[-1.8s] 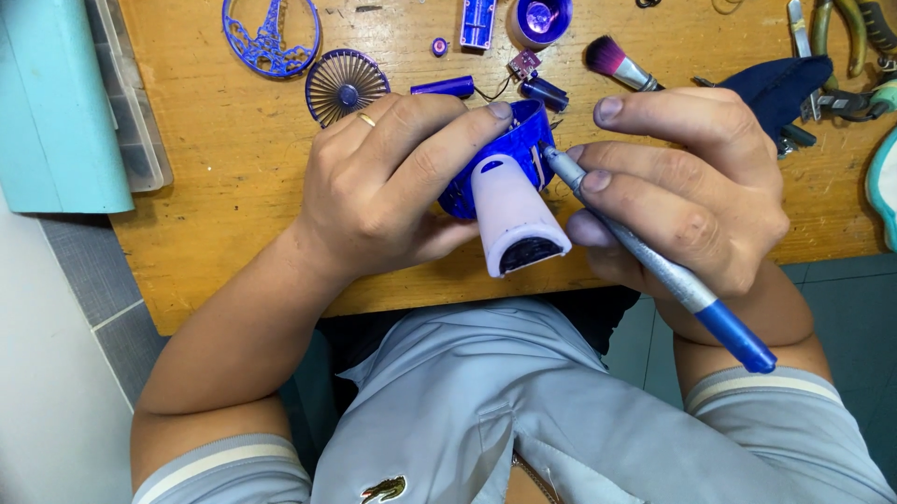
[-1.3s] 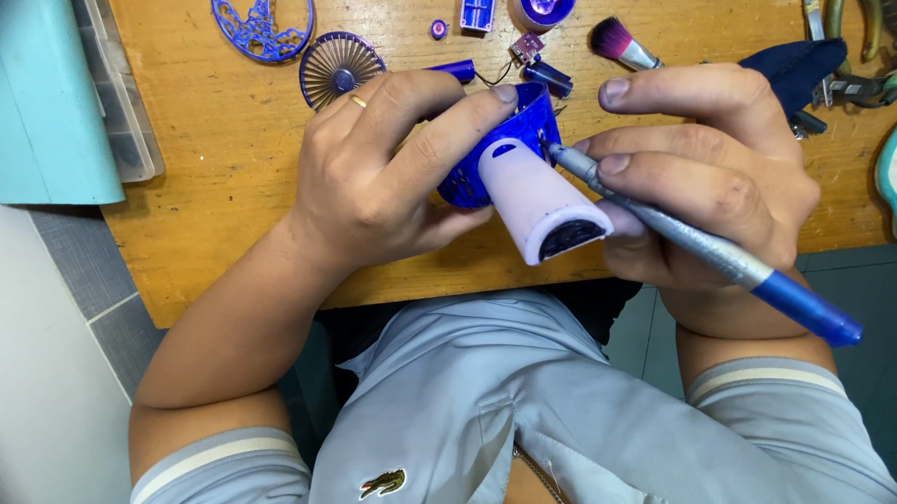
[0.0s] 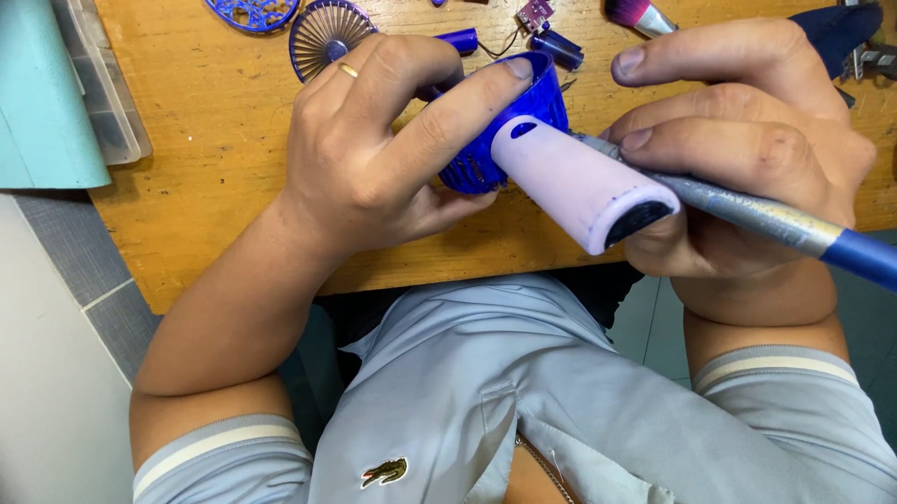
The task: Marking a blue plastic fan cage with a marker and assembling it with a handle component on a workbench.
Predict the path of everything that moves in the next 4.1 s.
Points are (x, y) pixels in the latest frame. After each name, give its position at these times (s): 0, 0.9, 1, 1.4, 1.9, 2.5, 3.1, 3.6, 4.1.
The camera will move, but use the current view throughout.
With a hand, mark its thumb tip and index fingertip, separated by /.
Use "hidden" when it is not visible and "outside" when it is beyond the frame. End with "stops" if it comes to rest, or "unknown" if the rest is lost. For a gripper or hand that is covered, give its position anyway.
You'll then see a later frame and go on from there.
blue fan cage with lilac handle: (513, 133) (496, 118) (496, 118) (498, 117) (489, 109) (488, 112) (484, 105) stops
silver and blue marker: (743, 213) (749, 213) (748, 211) (747, 206) (731, 215) (699, 241) (677, 246) (663, 249) (651, 245)
left hand: (517, 164)/(512, 66) (509, 157)/(493, 48) (513, 161)/(493, 48) (514, 154)/(497, 48) (513, 143)/(488, 39) (503, 132)/(477, 41) (500, 129)/(462, 32) (490, 125)/(457, 24) (486, 124)/(464, 32)
right hand: (635, 215)/(632, 140) (636, 182)/(633, 147) (634, 181)/(639, 140) (641, 173)/(642, 136) (636, 190)/(628, 140) (598, 207)/(599, 160) (584, 219)/(583, 170) (579, 227)/(581, 176) (567, 214)/(577, 170)

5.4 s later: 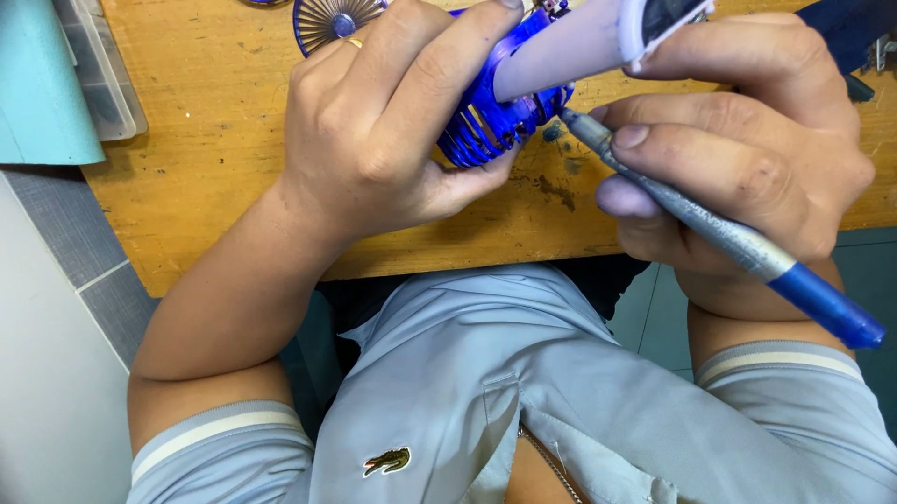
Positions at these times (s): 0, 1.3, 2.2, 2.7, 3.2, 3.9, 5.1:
blue fan cage with lilac handle: (505, 87) (501, 85) (500, 85) (498, 80) (503, 86) (519, 83) (504, 141)
silver and blue marker: (715, 228) (685, 253) (697, 229) (719, 216) (728, 215) (788, 183) (800, 207)
left hand: (497, 106)/(499, 11) (507, 104)/(500, 13) (513, 95)/(489, 6) (513, 95)/outside (517, 107)/(497, 12) (542, 122)/(499, 16) (505, 202)/(525, 95)
right hand: (614, 189)/(622, 143) (601, 217)/(613, 161) (602, 195)/(608, 146) (625, 177)/(642, 128) (624, 173)/(643, 130) (716, 175)/(734, 122) (780, 251)/(782, 178)

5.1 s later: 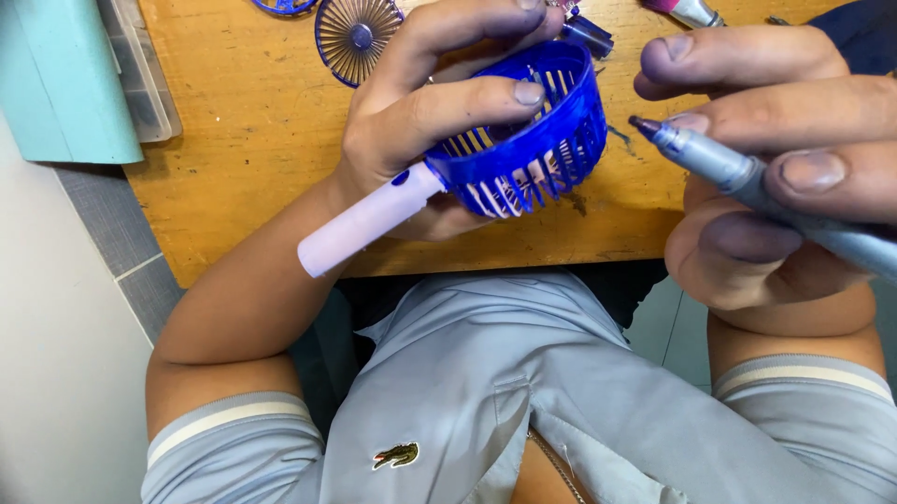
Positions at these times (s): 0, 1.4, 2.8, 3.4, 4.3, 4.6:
blue fan cage with lilac handle: (512, 140) (599, 81) (478, 46) (474, 49) (482, 34) (491, 25)
silver and blue marker: (799, 206) (701, 124) (697, 204) (688, 210) (716, 207) (683, 223)
left hand: (512, 199)/(533, 96) (467, 74)/outside (500, 150)/outside (493, 148)/outside (486, 134)/outside (494, 137)/outside
right hand: (780, 249)/(779, 176) (540, 190)/(687, 24) (598, 184)/(606, 124) (598, 181)/(600, 126) (610, 181)/(616, 123) (596, 196)/(602, 140)

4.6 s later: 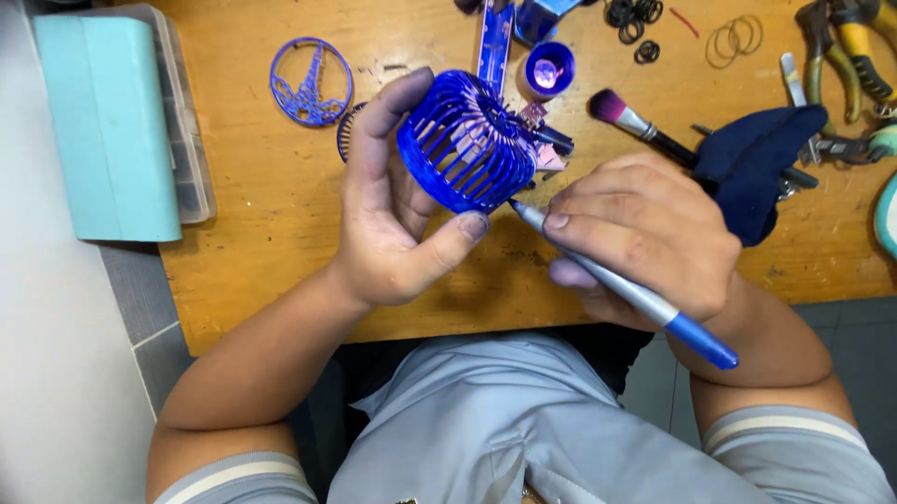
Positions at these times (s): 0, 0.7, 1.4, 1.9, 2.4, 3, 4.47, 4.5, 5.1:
blue fan cage with lilac handle: (468, 143) (462, 144) (468, 153) (474, 168) stops
silver and blue marker: (621, 284) (662, 269) (676, 275) (694, 277) (698, 267) (692, 294) (682, 292) stops
left hand: (475, 221)/(419, 88) (465, 223)/(413, 83) (465, 229)/(424, 86) (459, 246)/(438, 104) (457, 255)/(443, 113) (453, 247)/(434, 100) (457, 245)/(439, 104) (458, 245)/(440, 104) (462, 240)/(432, 104)
right hand: (554, 265)/(555, 223) (582, 254)/(577, 212) (594, 255)/(584, 217) (610, 259)/(594, 222) (612, 257)/(588, 224) (606, 278)/(588, 239) (606, 282)/(586, 237) (607, 281)/(587, 237) (595, 292)/(584, 243)

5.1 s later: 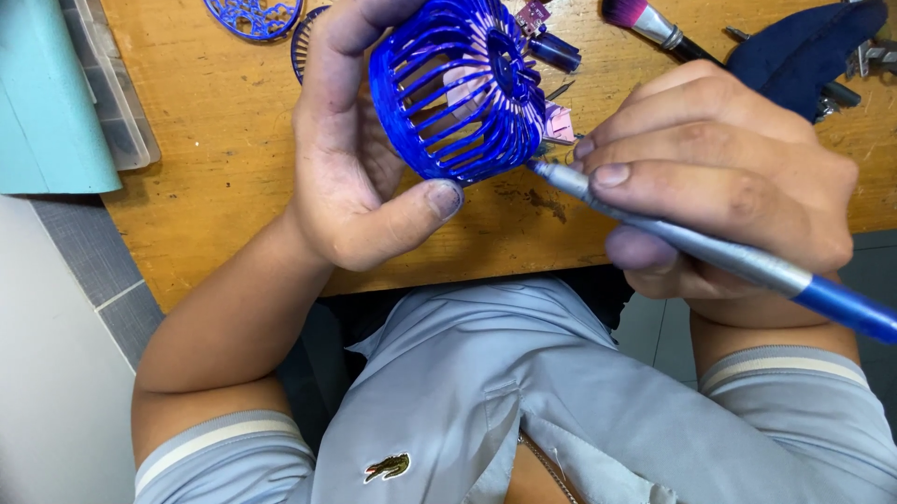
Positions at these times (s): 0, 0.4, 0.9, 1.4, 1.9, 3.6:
blue fan cage with lilac handle: (460, 90) (457, 88) (456, 89) (456, 86) (479, 102) hidden
silver and blue marker: (718, 249) (722, 246) (723, 235) (725, 244) (741, 208) (693, 232)
left hand: (447, 183)/(405, 0) (441, 180)/outside (444, 185)/outside (452, 183)/(394, 4) (480, 192)/(446, 35) unknown
right hand: (609, 246)/(597, 185) (622, 243)/(615, 175) (618, 215)/(602, 163) (630, 231)/(613, 176) (653, 195)/(630, 147) (599, 212)/(596, 156)

